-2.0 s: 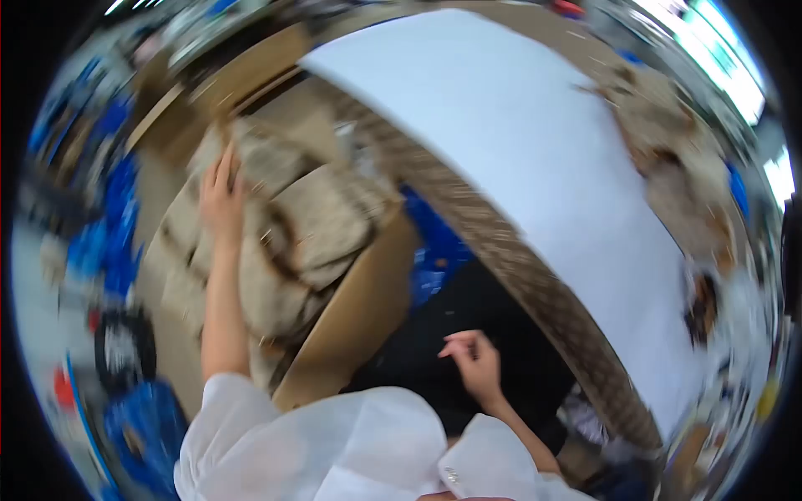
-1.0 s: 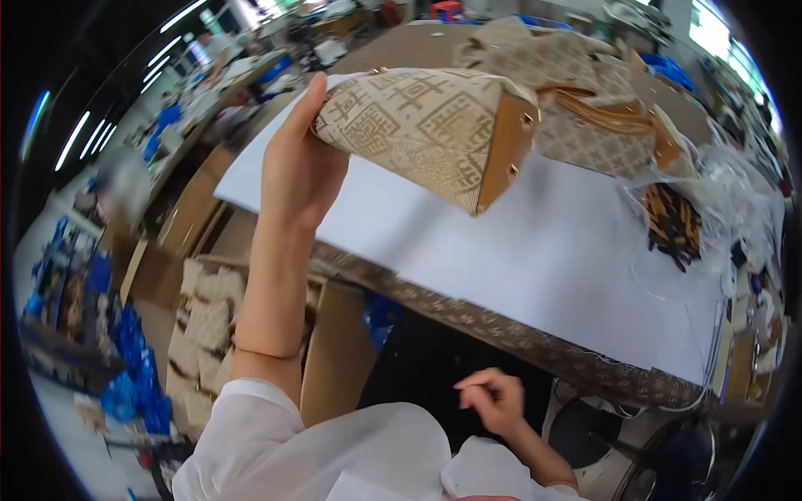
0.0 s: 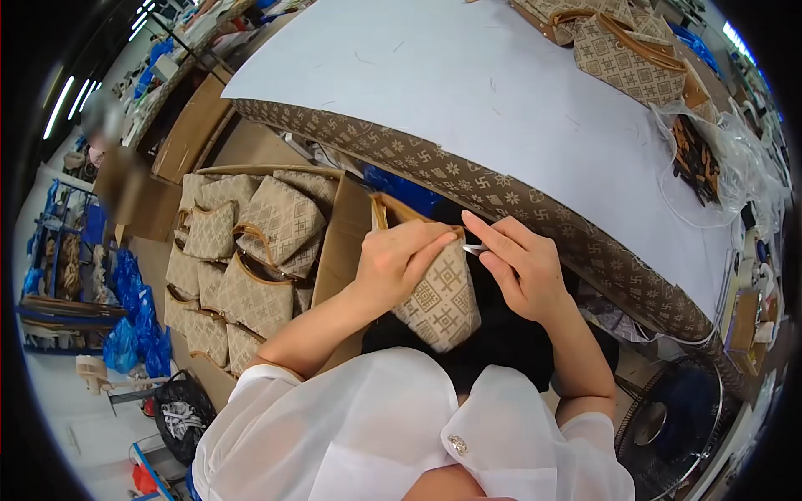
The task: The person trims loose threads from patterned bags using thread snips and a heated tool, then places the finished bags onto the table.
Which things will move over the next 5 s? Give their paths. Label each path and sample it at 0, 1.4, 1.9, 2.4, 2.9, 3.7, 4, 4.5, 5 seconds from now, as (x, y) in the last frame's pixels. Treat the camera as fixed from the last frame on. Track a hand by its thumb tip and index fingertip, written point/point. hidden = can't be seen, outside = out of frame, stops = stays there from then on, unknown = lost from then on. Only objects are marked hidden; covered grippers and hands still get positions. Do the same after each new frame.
beige patterned bag with tan trim: (432, 282) (466, 268) (401, 211) (384, 229) (476, 254) (455, 235) (463, 237) (474, 276) (468, 278)
blue-handled thread snips: (477, 249) (502, 214) (512, 220) (520, 224) (522, 204) (488, 222) (504, 217) (514, 222) (519, 216)
left hand: (447, 236)/(443, 229) (472, 182)/(471, 183) (367, 116)/(376, 121) (316, 126)/(327, 143) (447, 223)/(448, 207) (468, 229)/(451, 236) (474, 221)/(462, 229) (470, 222)/(466, 220) (470, 208)/(470, 202)
right hand: (482, 256)/(469, 214) (492, 216)/(499, 204) (532, 186)/(518, 175) (516, 204)/(500, 185) (486, 216)/(481, 205) (490, 231)/(488, 185) (493, 226)/(504, 176) (503, 225)/(499, 205) (502, 227)/(512, 209)

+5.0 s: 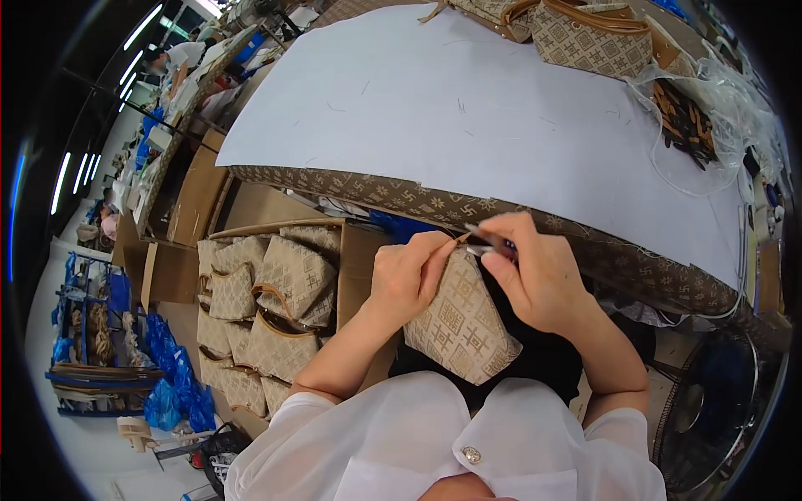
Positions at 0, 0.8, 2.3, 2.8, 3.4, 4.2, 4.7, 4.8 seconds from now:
beige patterned bag with tan trim: (457, 316) (455, 325) (443, 341) (450, 347) stops
blue-handled thread snips: (493, 248) (496, 249) (494, 301) (506, 307) (511, 309) (517, 312) (528, 300) (526, 302)
left hand: (448, 246)/(445, 242) (434, 263)/(435, 262) (480, 295)/(484, 291) (487, 303)/(485, 300) (493, 310)/(490, 307) (491, 308)/(479, 310) (490, 318)/(483, 307) (488, 319)/(483, 309)
right hand: (478, 263)/(485, 243) (492, 265)/(501, 250) (499, 303)/(488, 301) (510, 311)/(502, 303) (512, 318)/(511, 312) (531, 319)/(508, 297) (537, 317)/(516, 298) (538, 320)/(516, 301)

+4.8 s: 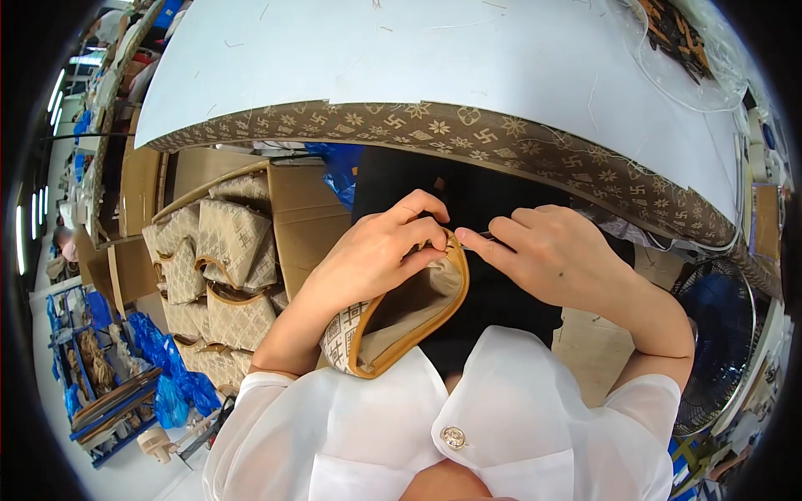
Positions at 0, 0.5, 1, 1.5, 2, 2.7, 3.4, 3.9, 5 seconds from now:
beige patterned bag with tan trim: (397, 307) (395, 313) (391, 312) (390, 319) (395, 319) (396, 316) (396, 321) (340, 318) (191, 332)
blue-handled thread snips: (486, 234) (481, 243) (501, 235) (492, 253) (479, 262) (478, 256) (457, 250) (442, 245) (427, 205)
left hand: (439, 259)/(430, 248) (436, 266)/(431, 259) (437, 266)/(429, 253) (437, 270)/(426, 258) (438, 278)/(429, 269) (440, 271)/(431, 263) (445, 277)/(433, 269) (363, 263)/(372, 246) (192, 308)/(187, 311)
right hand: (505, 256)/(472, 235) (506, 262)/(474, 245) (477, 260)/(468, 201) (451, 280)/(464, 231) (487, 277)/(466, 231) (505, 279)/(466, 251) (510, 283)/(470, 253) (415, 286)/(416, 198) (406, 211)/(402, 206)

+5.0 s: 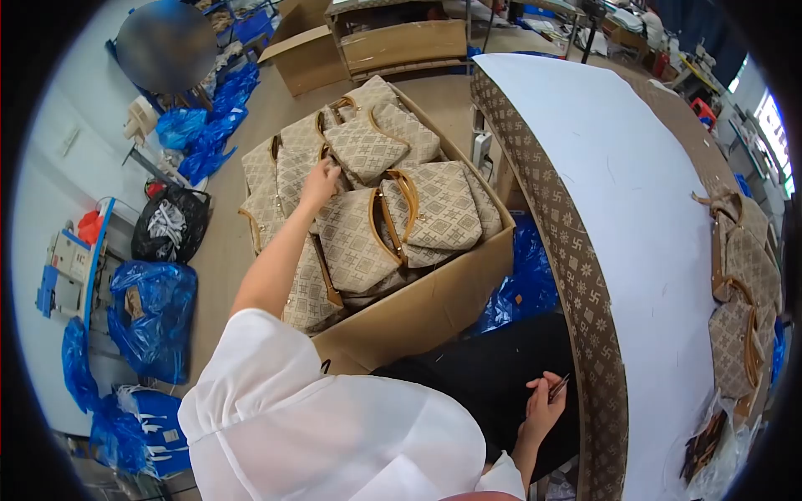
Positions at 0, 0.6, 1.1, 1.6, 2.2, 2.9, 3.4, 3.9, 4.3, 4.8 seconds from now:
beige patterned bag with tan trim: (366, 147) (390, 113) (527, 396) (525, 409) (547, 412) (545, 411) (512, 396) (422, 162) (355, 157) (355, 157)
blue-handled thread snips: (556, 388) (571, 388) (568, 425) (561, 440) (575, 432) (552, 423) (562, 433) (553, 405) (535, 395) (555, 396)
left hand: (337, 169)/(327, 160) (359, 121)/(354, 96) (518, 378)/(549, 370) (539, 406)/(549, 395) (550, 410)/(557, 407) (551, 409)/(552, 405) (553, 395)/(563, 382) (407, 135)/(393, 134) (323, 174)/(330, 173) (573, 199)/(594, 191)
right hand: (546, 377)/(547, 372) (559, 374)/(560, 370) (548, 407)/(567, 396) (552, 424)/(559, 417) (569, 419)/(570, 412) (550, 433)/(558, 417) (547, 427)/(560, 402) (542, 399)/(541, 392) (526, 394)/(526, 387) (548, 398)/(545, 395)

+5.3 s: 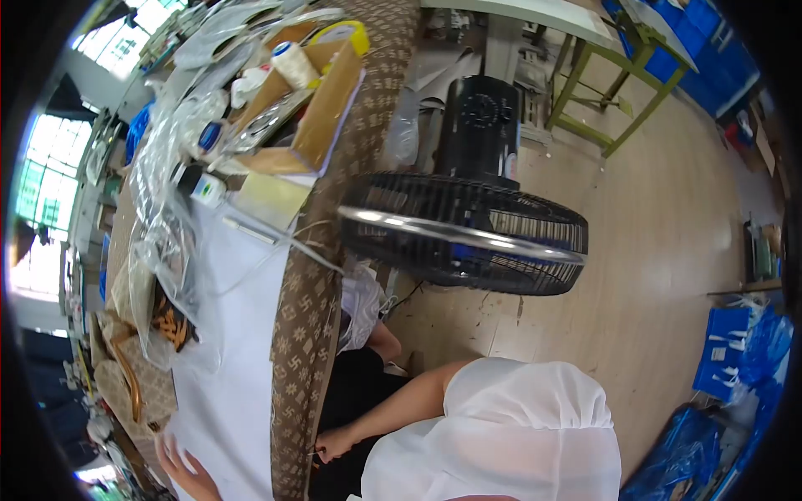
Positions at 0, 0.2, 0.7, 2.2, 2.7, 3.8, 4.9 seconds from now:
beige patterned bag with tan trim: (140, 382) (140, 382) (139, 384) outside outside outside outside
blue-handled thread snips: (315, 456) hidden hidden hidden outside outside outside
left hand: (176, 447)/(161, 430) (119, 347)/(105, 331) (132, 339)/(119, 338) outside outside outside outside
right hand: (324, 461)/(327, 462) (319, 461)/(324, 462) (310, 464)/(303, 467) (337, 478)/(342, 480) outside outside outside

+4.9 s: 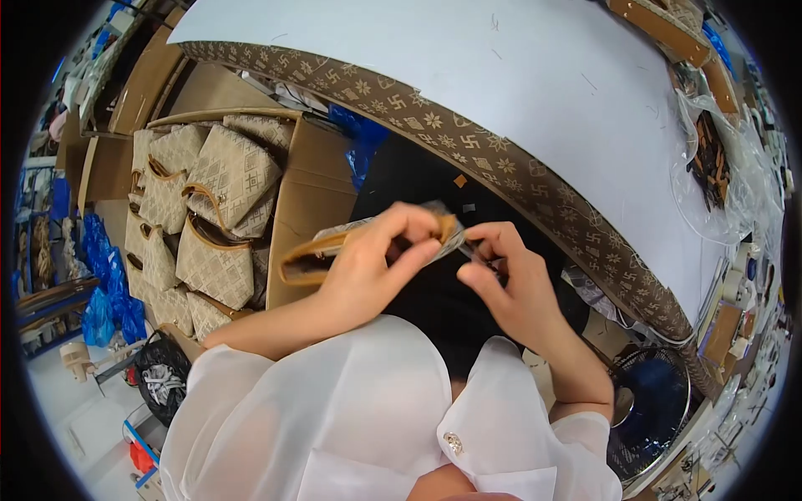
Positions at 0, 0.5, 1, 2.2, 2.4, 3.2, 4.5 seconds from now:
beige patterned bag with tan trim: (376, 248) (409, 257) (391, 299) (399, 297) (398, 297) (402, 297) (390, 299)
blue-handled thread snips: (484, 259) (497, 241) (495, 294) (485, 289) (488, 282) (484, 276) (474, 270)
left hand: (430, 262)/(435, 237) (436, 202)/(477, 188) (456, 261)/(461, 261) (460, 254)/(456, 249) (460, 272)/(454, 259) (458, 275)/(453, 269) (450, 282)/(446, 273)
right hand: (459, 272)/(478, 247) (476, 238)/(493, 212) (474, 298)/(469, 272) (459, 308)/(464, 296) (459, 298)/(463, 292) (492, 286)/(496, 262) (486, 285)/(481, 249)

